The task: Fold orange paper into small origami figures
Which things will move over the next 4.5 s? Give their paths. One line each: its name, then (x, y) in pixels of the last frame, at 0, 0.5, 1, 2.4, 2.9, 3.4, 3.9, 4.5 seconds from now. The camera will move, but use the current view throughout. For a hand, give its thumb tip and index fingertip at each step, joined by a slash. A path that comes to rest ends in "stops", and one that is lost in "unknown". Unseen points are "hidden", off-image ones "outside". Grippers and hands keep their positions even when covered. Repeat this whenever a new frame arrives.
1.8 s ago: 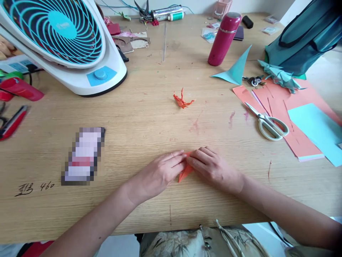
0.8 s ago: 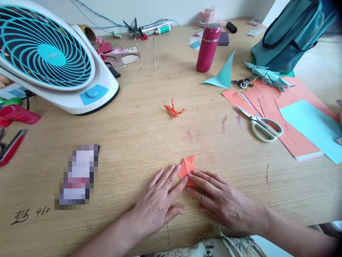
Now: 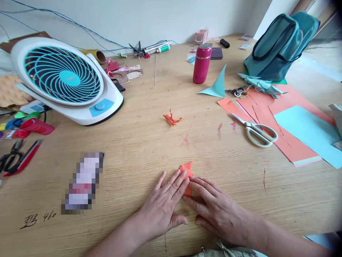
folded orange paper: (187, 176) (187, 178) (188, 181) (186, 184) (176, 180) (185, 180) (185, 183) (185, 178)
left hand: (191, 226)/(188, 181) (191, 241)/(196, 187) (193, 241)/(197, 187) (193, 197)/(184, 179) (169, 181)/(175, 181) (179, 182)/(185, 178) (182, 183)/(186, 186) (180, 182)/(182, 184)
right hand: (196, 219)/(181, 197) (200, 213)/(185, 202) (210, 209)/(194, 198) (193, 174)/(190, 175) (191, 177)/(186, 169) (193, 176)/(187, 176) (195, 185)/(192, 189) (196, 182)/(190, 182)

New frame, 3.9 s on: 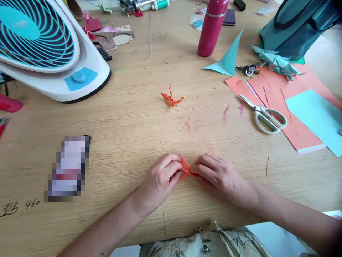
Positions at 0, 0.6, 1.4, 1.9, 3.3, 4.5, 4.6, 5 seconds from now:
right hand: (196, 172)/(192, 176) (197, 169)/(190, 168) (194, 175)/(193, 177) (196, 169)/(195, 172) (198, 176)/(185, 170) (201, 185)/(193, 176) (201, 184)/(193, 174) (197, 190)/(192, 171)

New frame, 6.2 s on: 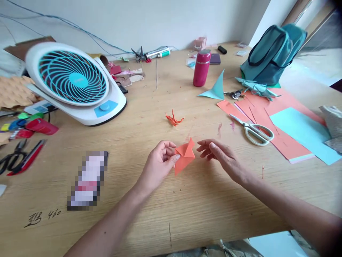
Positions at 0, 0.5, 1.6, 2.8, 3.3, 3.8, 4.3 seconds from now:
folded orange paper: (184, 156) (182, 156) (183, 162) (184, 168) (184, 168) (184, 168) (185, 164)
left hand: (181, 157)/(177, 151) (185, 157)/(182, 158) (185, 160)/(184, 164) (180, 159)/(180, 158) (182, 162)/(179, 164) (183, 170)/(180, 172) (175, 165)/(177, 167)
right hand: (207, 146)/(198, 148) (184, 161)/(189, 167) (184, 166)/(192, 176) (183, 168)/(191, 174) (184, 168)/(190, 174) (184, 172)/(192, 177) (186, 164)/(194, 171)

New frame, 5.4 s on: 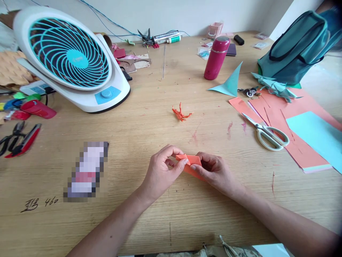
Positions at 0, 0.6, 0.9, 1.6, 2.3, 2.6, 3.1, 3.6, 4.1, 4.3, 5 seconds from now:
left hand: (186, 160)/(185, 161) (187, 162)/(188, 158) (188, 163)/(187, 157) (192, 168)/(192, 158) (190, 164)/(190, 166) (190, 163)/(188, 167) (187, 158)/(186, 169) (192, 163)/(186, 168) (187, 157)/(188, 167) (184, 154)/(189, 163) (189, 158)/(186, 166)
right hand: (189, 168)/(196, 172) (190, 165)/(193, 165) (190, 166)/(187, 167) (194, 169)/(187, 169) (190, 170)/(186, 171) (187, 171)/(188, 172) (188, 168)/(196, 175) (185, 170)/(195, 177) (186, 171)/(196, 179) (186, 170)/(196, 178) (189, 168)/(196, 176)

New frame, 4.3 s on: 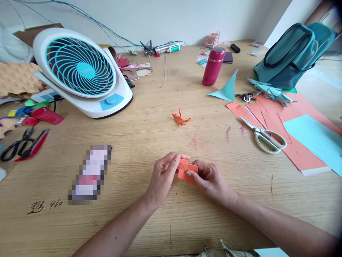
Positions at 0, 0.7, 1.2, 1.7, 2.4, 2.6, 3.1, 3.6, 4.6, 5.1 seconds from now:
folded orange paper: (186, 171) (189, 167) (190, 165) (191, 167) (194, 166) (194, 166) (195, 166) (193, 163) (184, 165) (186, 171)
left hand: (183, 157)/(188, 166) (188, 160)/(186, 168) (188, 162)/(186, 168) (188, 164)/(190, 163) (184, 167)/(189, 170) (183, 167)/(187, 170) (184, 166)/(188, 169) (188, 161)/(185, 162) (186, 157)/(184, 160) (189, 163)/(188, 167)
right hand: (185, 172)/(196, 180) (188, 170)/(196, 178) (191, 168)/(193, 174) (191, 169)/(189, 172) (195, 168)/(191, 168) (194, 168)/(189, 168) (193, 169)/(188, 170) (195, 164)/(190, 166) (194, 166)/(188, 155) (192, 163)/(193, 167)

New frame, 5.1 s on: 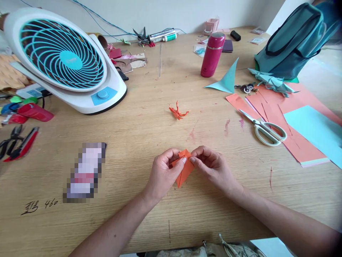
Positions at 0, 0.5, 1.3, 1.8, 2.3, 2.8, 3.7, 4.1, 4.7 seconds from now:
folded orange paper: (184, 166) (181, 170) (181, 173) (180, 180) (182, 172) (187, 174) (188, 172) (189, 171) (178, 169)
left hand: (187, 158)/(186, 162) (188, 163)/(190, 162) (189, 171)/(189, 171) (187, 177)/(189, 179) (190, 181)/(190, 163) (191, 183)/(190, 172) (185, 176)/(188, 175) (184, 180)/(186, 176) (180, 172)/(183, 160)
right hand: (190, 158)/(191, 162) (197, 163)/(188, 165) (199, 166)/(193, 168) (196, 179)/(191, 180) (198, 173)/(192, 176) (196, 171)/(194, 173) (194, 173)/(191, 172) (195, 169)/(194, 171) (196, 167)/(190, 163)

